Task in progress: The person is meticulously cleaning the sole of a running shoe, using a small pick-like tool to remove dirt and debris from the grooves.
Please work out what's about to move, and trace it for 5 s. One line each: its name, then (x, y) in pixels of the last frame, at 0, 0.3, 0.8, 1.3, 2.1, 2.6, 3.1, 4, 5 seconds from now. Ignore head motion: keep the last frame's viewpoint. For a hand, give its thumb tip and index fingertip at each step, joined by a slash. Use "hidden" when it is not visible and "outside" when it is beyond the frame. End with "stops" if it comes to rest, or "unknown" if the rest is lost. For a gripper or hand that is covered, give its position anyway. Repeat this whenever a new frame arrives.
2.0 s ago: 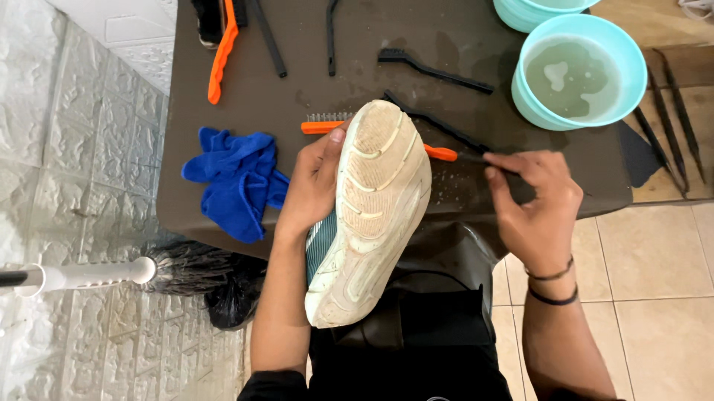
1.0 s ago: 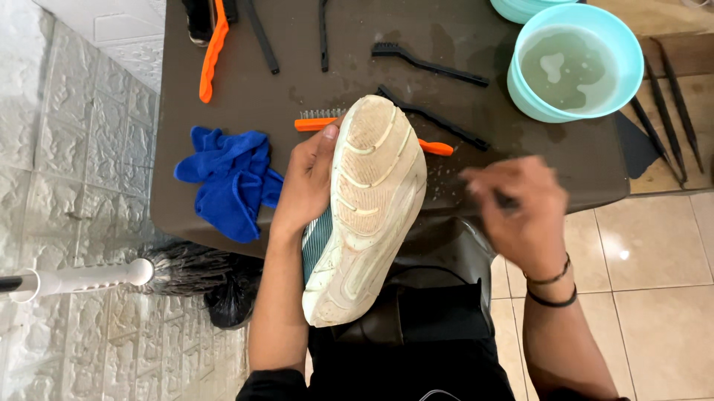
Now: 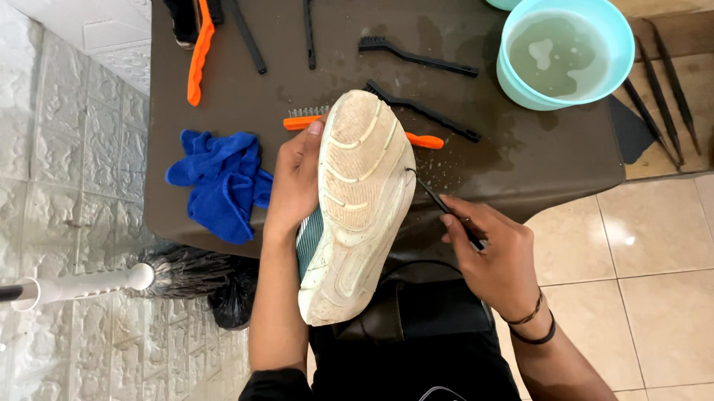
black double-ended hook pick: (460, 223) (459, 224) (442, 268) (410, 327) (460, 232) (444, 248) (424, 324) (415, 323) (392, 341)
left hand: (319, 124)/(348, 109) (321, 122)/(350, 106) (320, 126)/(351, 115) (321, 127)/(352, 117) (322, 122)/(353, 130) (316, 124)/(335, 157) (314, 121)/(309, 162) stops
right hand: (450, 218)/(443, 201) (449, 220)/(444, 201) (427, 266)/(427, 243) (403, 332)/(401, 303) (452, 233)/(449, 209) (438, 247)/(438, 222) (406, 329)/(403, 301) (401, 321)/(395, 301) (380, 341)/(373, 316)

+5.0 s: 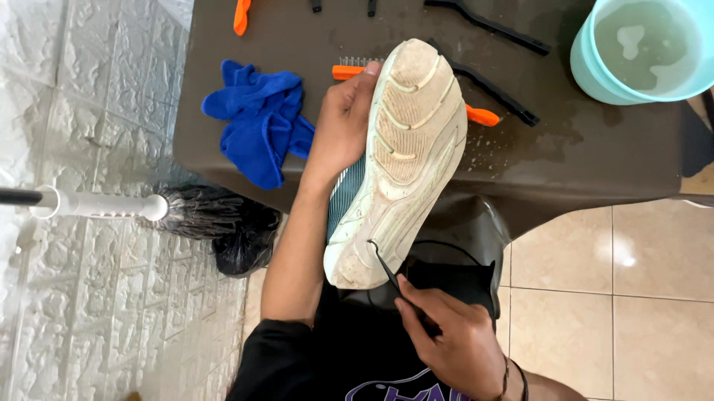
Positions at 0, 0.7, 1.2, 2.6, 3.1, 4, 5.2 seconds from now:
white and teal running shoe: (394, 166) (396, 172) (398, 174) (401, 168) (402, 166) (408, 167) (415, 166)
black double-ended hook pick: (413, 307) (493, 286) (463, 230) (517, 163) (534, 140) (517, 147) (534, 141)
left hand: (374, 65)/(367, 112) (376, 69)/(412, 82) (382, 62)/(414, 92) (382, 85)/(407, 60) (387, 84)/(416, 59) (395, 86)/(425, 64) (394, 91)/(425, 67)
right hand: (400, 305)/(398, 280) (474, 286)/(478, 256) (446, 222)/(438, 207) (503, 161)/(494, 144) (519, 139)/(509, 125) (498, 146)/(482, 143) (513, 137)/(507, 119)

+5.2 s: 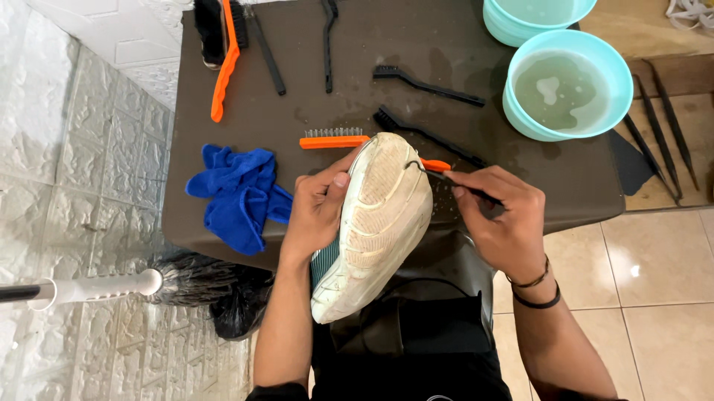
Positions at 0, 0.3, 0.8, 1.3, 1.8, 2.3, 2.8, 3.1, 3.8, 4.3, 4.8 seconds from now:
black double-ended hook pick: (475, 190) (476, 185) (474, 183) (480, 181) (461, 187) (453, 178) (475, 180) (452, 185) (474, 156) (481, 168) (488, 203)
right hand: (458, 188)/(449, 175) (461, 178)/(451, 165) (460, 176)/(449, 163) (467, 175)/(453, 163) (441, 182)/(431, 168) (432, 178)/(421, 166) (452, 177)/(440, 164) (438, 182)/(419, 174) (461, 148)/(442, 139) (465, 163)/(451, 154) (472, 193)/(459, 185)

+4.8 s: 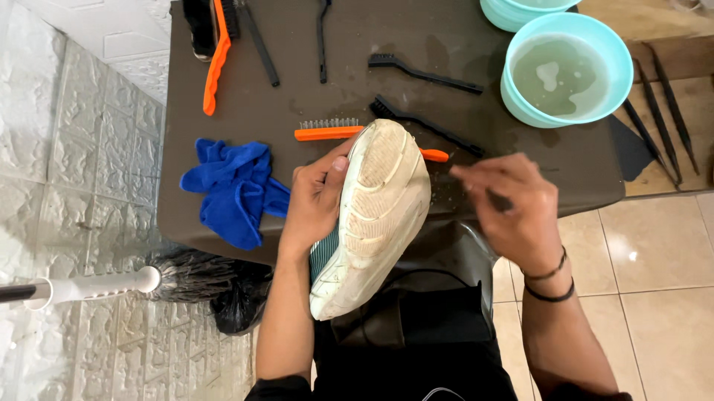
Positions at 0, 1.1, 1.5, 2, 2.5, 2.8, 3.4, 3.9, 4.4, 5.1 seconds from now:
white and teal running shoe: (370, 219) (358, 223) (357, 222) (356, 222) (366, 221) stops
black double-ended hook pick: (486, 190) (472, 183) (483, 173) (475, 176) (507, 167) (508, 166) (508, 164) (481, 186) (460, 189) (453, 219)
left hand: (342, 154)/(367, 131) (329, 137)/(363, 158) (324, 141)/(357, 157) (327, 140)/(361, 148) (342, 145)/(368, 129) (343, 143)/(371, 129) (340, 144)/(367, 128) stops
right hand: (471, 182)/(457, 173) (457, 183)/(440, 180) (470, 162)/(453, 160) (467, 177)/(446, 172) (495, 171)/(482, 163) (494, 169)/(480, 162) (496, 164)/(481, 158) (468, 183)/(458, 180) (448, 194)/(434, 184) (439, 214)/(430, 201)

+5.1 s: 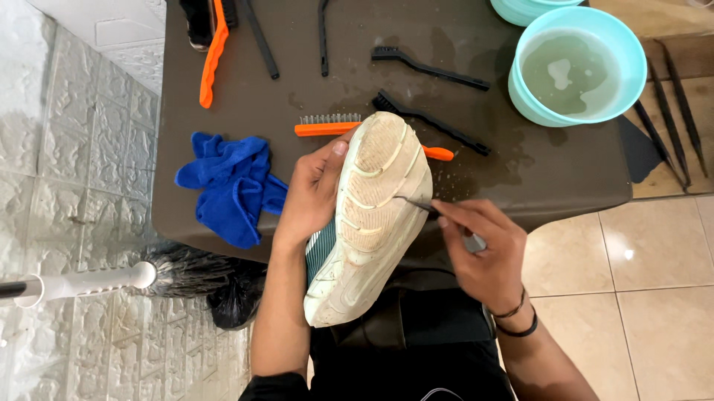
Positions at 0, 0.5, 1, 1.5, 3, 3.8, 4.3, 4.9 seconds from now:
black double-ended hook pick: (457, 221) (457, 222) (457, 227) (455, 229) (438, 241) (447, 236) (469, 233) (472, 231)
right hand: (443, 216)/(434, 203) (444, 213)/(437, 199) (443, 216)/(436, 202) (440, 221)/(432, 207) (422, 236)/(412, 223) (434, 231)/(422, 219) (452, 230)/(424, 218) (456, 231)/(429, 216)

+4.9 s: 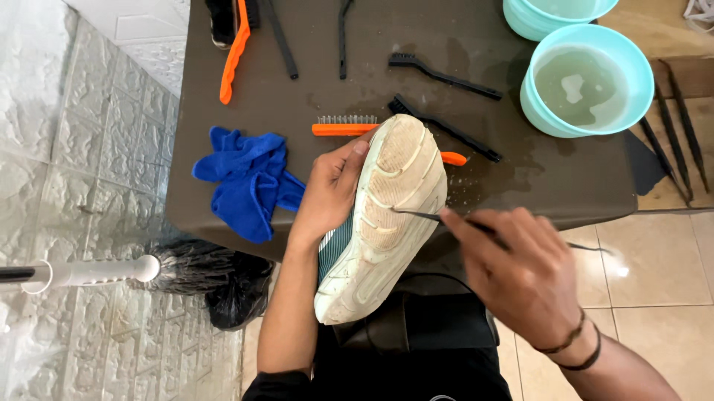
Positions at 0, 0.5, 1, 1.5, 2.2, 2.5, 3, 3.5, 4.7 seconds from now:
black double-ended hook pick: (488, 231) (548, 217) (513, 222) (500, 216) (482, 222) (490, 221) (507, 215) (507, 216) (471, 239)
right hand: (471, 230)/(446, 215) (539, 202)/(519, 192) (493, 220)/(489, 208) (488, 211)/(477, 201) (467, 219)/(440, 214) (479, 219)/(447, 214) (496, 209)/(475, 202) (495, 208)/(481, 197) (461, 239)/(446, 233)

